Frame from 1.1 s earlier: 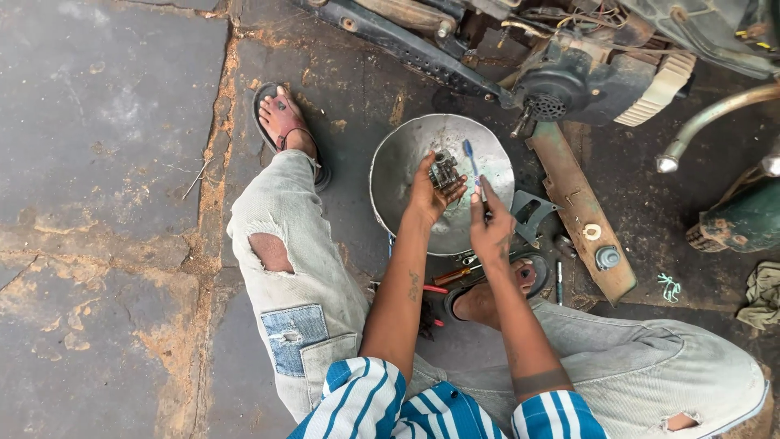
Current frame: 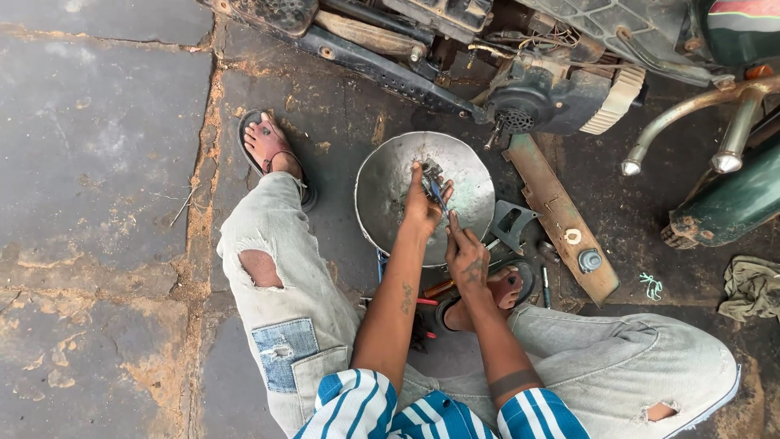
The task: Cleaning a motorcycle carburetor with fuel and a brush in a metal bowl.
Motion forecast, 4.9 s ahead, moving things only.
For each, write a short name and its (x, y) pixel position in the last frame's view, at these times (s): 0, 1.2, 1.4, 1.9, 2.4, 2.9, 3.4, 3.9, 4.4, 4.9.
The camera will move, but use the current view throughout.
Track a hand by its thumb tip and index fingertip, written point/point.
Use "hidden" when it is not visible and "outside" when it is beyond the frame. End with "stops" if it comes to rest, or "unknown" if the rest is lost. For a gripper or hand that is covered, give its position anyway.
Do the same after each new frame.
metal carburetor: (430, 180) (461, 217) (472, 215) (448, 205) (427, 198) (431, 201) (432, 195) (434, 191) (435, 194) (442, 182)
blue toothbrush: (446, 210) (502, 237) (505, 231) (460, 241) (450, 220) (466, 219) (452, 218) (454, 209) (455, 210) (451, 223)
left hand: (416, 164)/(433, 170) (463, 200)/(452, 199) (466, 195)/(472, 198) (450, 188)/(449, 197) (425, 180)/(427, 185) (434, 175)/(424, 183) (431, 173)/(423, 178) (434, 175)/(417, 182) (437, 175)/(419, 177) (432, 161)/(440, 169)
right hand: (450, 235)/(452, 214) (498, 247)/(503, 233) (499, 249)/(505, 236) (459, 253)/(462, 247) (449, 236)/(452, 224) (464, 232)/(467, 215) (446, 246)/(454, 224) (448, 241)/(456, 217) (450, 236)/(456, 213) (450, 230)/(453, 219)

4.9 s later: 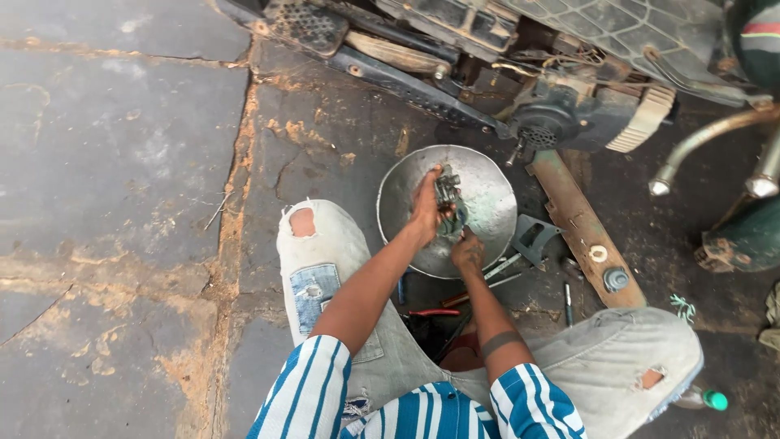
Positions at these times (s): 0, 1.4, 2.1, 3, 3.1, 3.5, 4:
right hand: (460, 237)/(463, 226) (467, 251)/(461, 228) (471, 246)/(463, 222) (474, 243)/(478, 225) (466, 248)/(470, 232) (456, 250)/(456, 244) (456, 245)/(462, 240)

